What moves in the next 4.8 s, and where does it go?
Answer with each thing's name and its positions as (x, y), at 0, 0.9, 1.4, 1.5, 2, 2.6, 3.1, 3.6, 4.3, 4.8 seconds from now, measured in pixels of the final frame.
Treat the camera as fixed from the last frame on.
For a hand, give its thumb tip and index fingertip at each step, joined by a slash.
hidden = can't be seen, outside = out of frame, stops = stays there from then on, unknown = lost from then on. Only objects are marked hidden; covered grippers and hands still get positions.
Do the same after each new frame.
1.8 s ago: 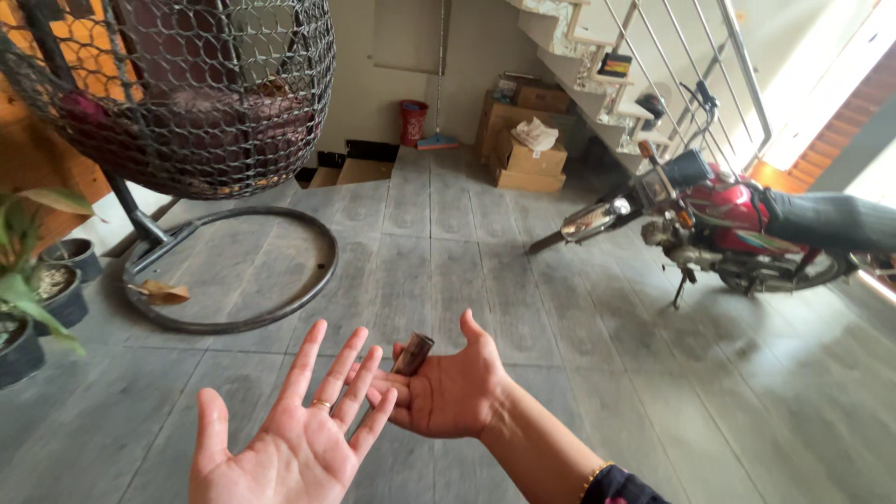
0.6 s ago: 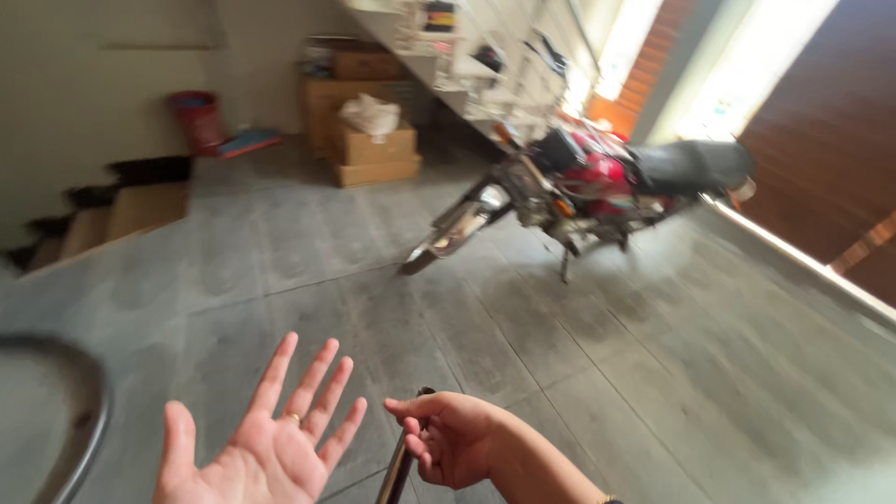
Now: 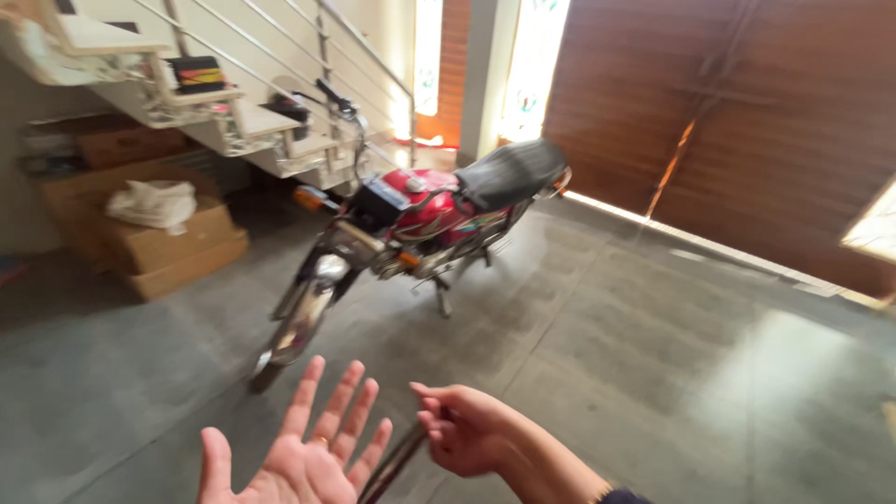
flat dust mop with metal handle: (392, 466) (542, 321) (623, 318) (651, 307) (737, 295) (759, 232) (757, 201) (769, 160) (723, 141) (660, 107)
left hand: (201, 419)/(322, 360) (445, 204)/(510, 202) (534, 207)/(599, 201) (551, 206)/(617, 194) (660, 177)/(729, 173) (688, 155)/(747, 152) (701, 153)/(745, 151) (712, 140)/(749, 132) (686, 111)/(708, 102) (634, 86)/(648, 77)
right hand: (416, 388)/(437, 402) (666, 273)/(660, 288) (694, 285)/(704, 291) (724, 273)/(724, 280) (821, 263)/(796, 270) (841, 202)/(790, 202) (818, 172)/(778, 174) (808, 133)/(790, 136) (728, 120)/(722, 129) (660, 86)/(662, 92)

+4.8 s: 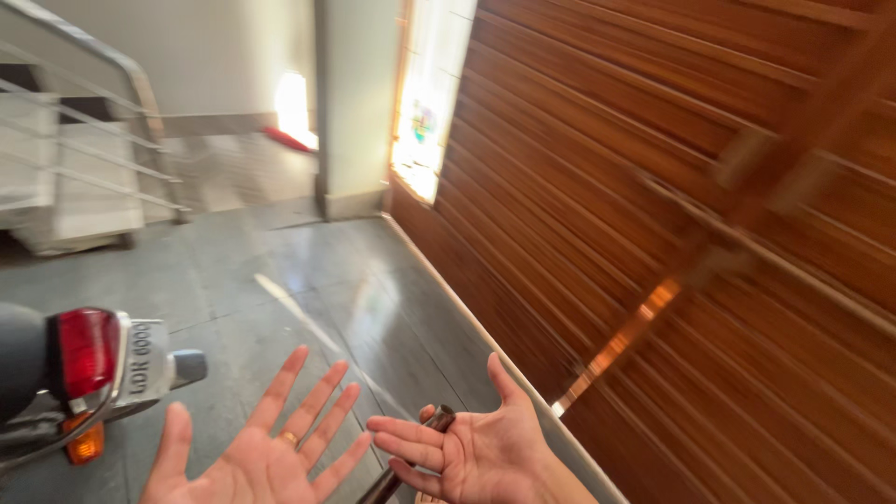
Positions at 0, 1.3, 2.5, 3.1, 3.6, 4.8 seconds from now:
flat dust mop with metal handle: (384, 486) (378, 148) (311, 22) (201, 11) outside outside
left hand: (172, 392)/(307, 353) (243, 113)/(309, 88) outside outside outside outside
right hand: (501, 352)/(438, 414) (420, 86)/(389, 105) outside outside outside outside

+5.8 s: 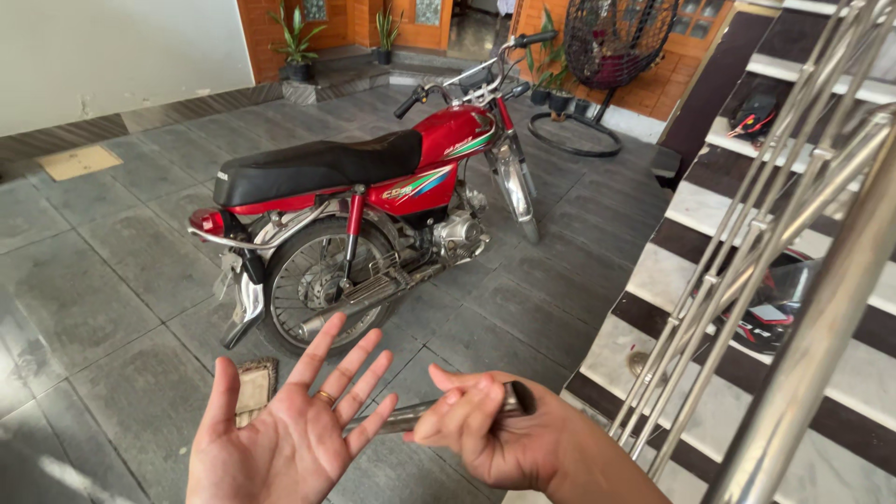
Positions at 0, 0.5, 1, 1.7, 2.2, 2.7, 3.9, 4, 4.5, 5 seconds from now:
flat dust mop with metal handle: (392, 420) (356, 442) (210, 345) (51, 299) outside outside outside outside outside outside
left hand: (219, 347)/(349, 317) (154, 364)/(285, 316) outside/(125, 335) outside outside outside outside outside outside outside
right hand: (444, 362)/(467, 396) (432, 451)/(460, 447) (304, 325)/(277, 343) (78, 316)/(98, 314) outside outside outside outside outside outside

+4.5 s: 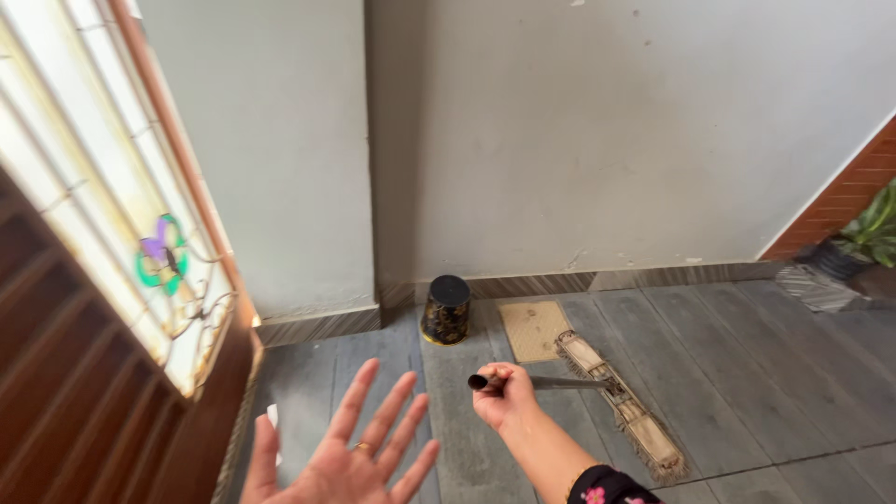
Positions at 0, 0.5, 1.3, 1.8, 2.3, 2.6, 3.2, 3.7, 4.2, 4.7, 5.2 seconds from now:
flat dust mop with metal handle: (574, 384) (583, 332) (658, 276) (727, 261) (728, 252) (776, 251) (882, 257) outside outside outside outside
left hand: (262, 409)/(374, 367) (334, 198)/(404, 192) (474, 148)/(527, 144) (562, 128)/(613, 127) (611, 123)/(654, 128) (658, 130)/(699, 138) (781, 125)/(830, 132) (847, 115)/outside outside outside outside
right hand: (493, 366)/(510, 372) (537, 333)/(548, 349) (623, 269)/(632, 274) (704, 269)/(712, 278) (719, 259)/(725, 263) (758, 263)/(762, 268) (869, 269)/(876, 276) outside outside outside outside

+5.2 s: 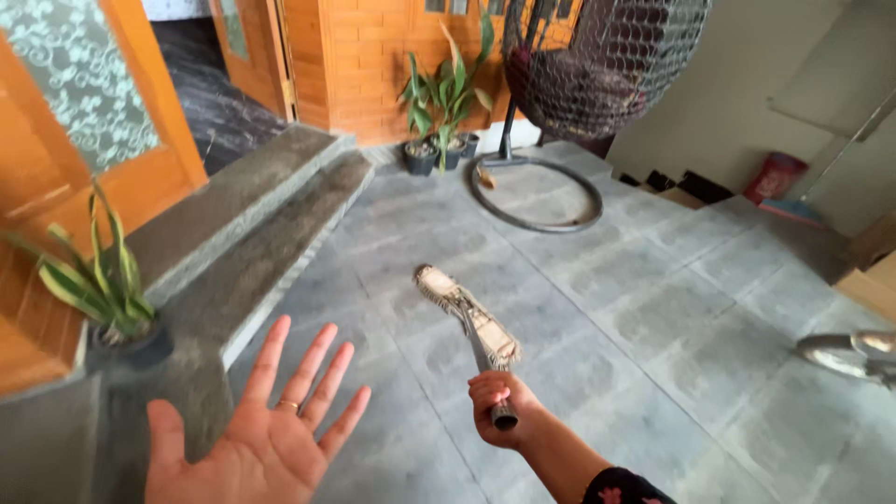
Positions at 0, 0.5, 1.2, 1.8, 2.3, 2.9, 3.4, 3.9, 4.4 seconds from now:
flat dust mop with metal handle: (475, 336) (477, 284) (458, 192) (427, 132) (415, 108) (414, 112) (419, 116) (419, 116) (427, 136)
left hand: (144, 391)/(293, 320) (241, 246)/(336, 217) (300, 116)/(355, 95) (326, 60)/(371, 51) (337, 43)/(376, 36) (360, 57)/(395, 51) (360, 67)/(399, 64) (368, 78)/(404, 71) (393, 76)/(424, 74)
right hand: (478, 375)/(503, 384) (480, 320)/(493, 323) (464, 211)/(471, 214) (452, 99)/(457, 98) (410, 74)/(406, 73) (437, 86)/(426, 87) (433, 106)/(429, 99) (437, 126)/(431, 124) (460, 148)/(442, 152)

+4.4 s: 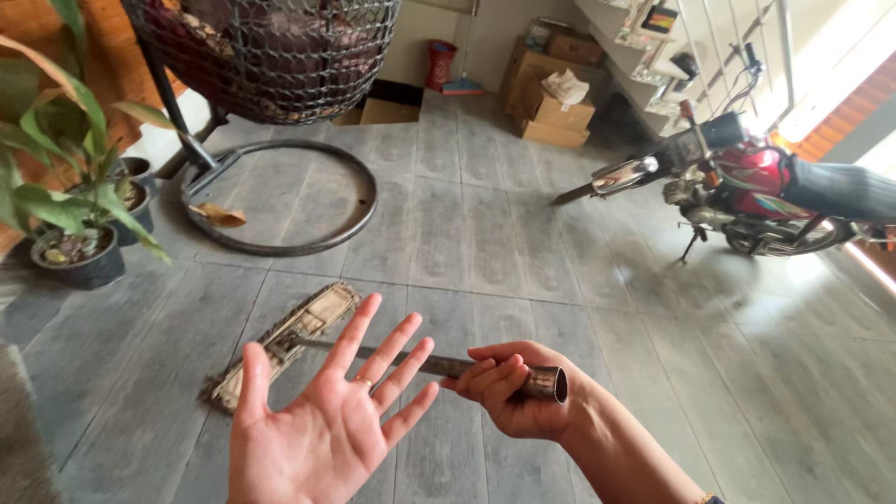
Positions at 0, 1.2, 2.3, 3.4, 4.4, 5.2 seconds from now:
flat dust mop with metal handle: (367, 353) (466, 307) (334, 214) (262, 204) (262, 183) (255, 179)
left hand: (243, 335)/(378, 301) (386, 309)/(472, 260) (267, 179)/(337, 138) (317, 185)/(324, 133) (318, 194)/(324, 140) (321, 175)/(329, 113)
right hand: (480, 349)/(454, 375) (566, 294)/(544, 299) (391, 206)/(395, 202) (332, 216)/(341, 209) (297, 186)/(301, 197) (295, 184)/(298, 185)

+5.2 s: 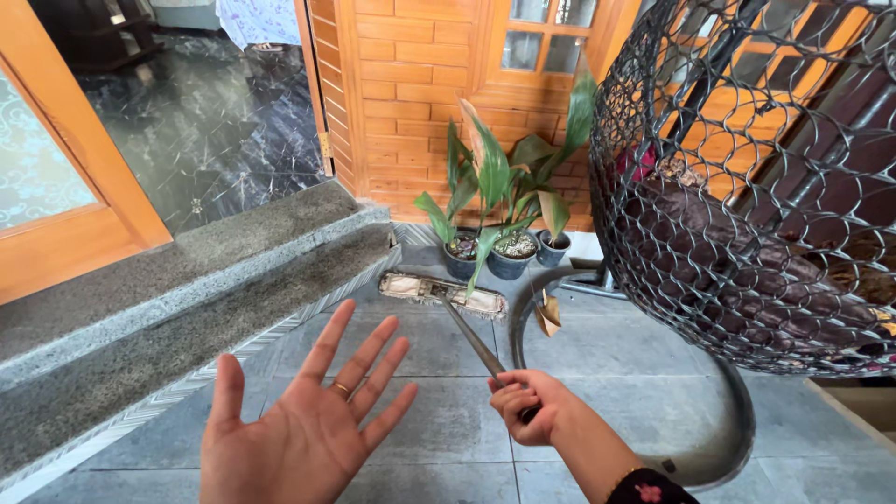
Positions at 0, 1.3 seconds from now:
left hand: (223, 341)/(357, 304) (201, 351)/(351, 319)

